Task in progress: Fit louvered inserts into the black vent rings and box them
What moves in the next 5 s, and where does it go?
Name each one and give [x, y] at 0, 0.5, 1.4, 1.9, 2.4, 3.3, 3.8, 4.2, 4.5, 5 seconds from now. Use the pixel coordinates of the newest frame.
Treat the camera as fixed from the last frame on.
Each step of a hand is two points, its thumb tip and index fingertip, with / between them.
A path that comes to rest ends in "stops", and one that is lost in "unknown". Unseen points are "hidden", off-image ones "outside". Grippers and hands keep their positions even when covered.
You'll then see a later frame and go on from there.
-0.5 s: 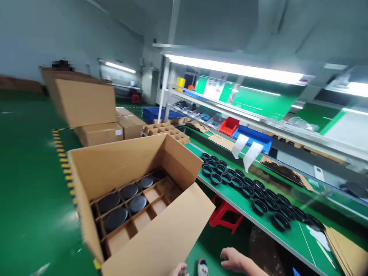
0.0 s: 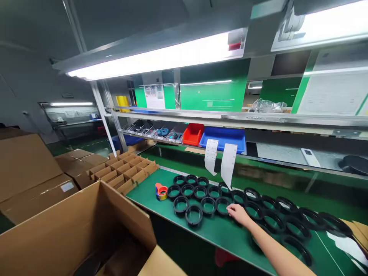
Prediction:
white weight label: hidden hidden [212, 157] [206, 168] [215, 162] [213, 161] [208, 197] outside hidden hidden
white QR code label: hidden hidden hidden hidden [228, 160] [229, 164] [205, 243] outside hidden hidden
right hand: [227, 210]/[225, 212] [211, 159]/[212, 158] [215, 167]/[214, 169] [215, 162]/[218, 159] [233, 162]/[233, 162] [237, 169]/[233, 170] unknown

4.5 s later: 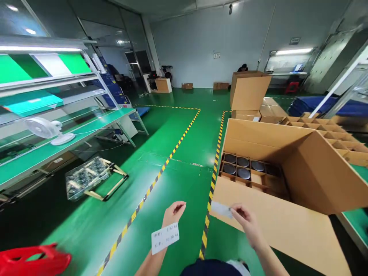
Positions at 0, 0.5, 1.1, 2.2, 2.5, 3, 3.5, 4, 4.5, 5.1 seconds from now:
white weight label: [165, 238] [155, 192] [199, 139] [206, 157] [208, 162] [211, 169] [211, 169] [211, 169] [209, 168] [207, 170]
white QR code label: [221, 209] [187, 178] [199, 159] [211, 170] [215, 173] [217, 175] stops
left hand: [186, 207]/[186, 206] [174, 174]/[174, 176] [213, 146]/[221, 141] [212, 166]/[213, 168] [217, 169]/[217, 170] [221, 171]/[220, 171] [222, 172]/[220, 171] [221, 171]/[220, 170] [218, 170]/[218, 168] [214, 168]/[216, 170]
right hand: [235, 211]/[234, 213] [193, 175]/[193, 179] [202, 160]/[202, 161] [210, 171]/[211, 175] [213, 174]/[218, 182] [214, 176]/[217, 184] [215, 177]/[217, 184] [216, 176]/[218, 183] [214, 180]/[217, 185] [205, 173]/[205, 175]

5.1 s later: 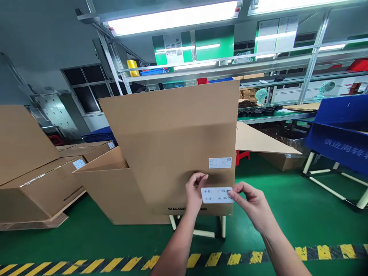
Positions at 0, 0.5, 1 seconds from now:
white weight label: [217, 195] [222, 184] [221, 175]
left hand: [206, 175]/[206, 178] [212, 182]/[209, 182] [209, 172]/[210, 173]
right hand: [230, 193]/[232, 198] [233, 181]/[232, 184] [231, 170]/[231, 173]

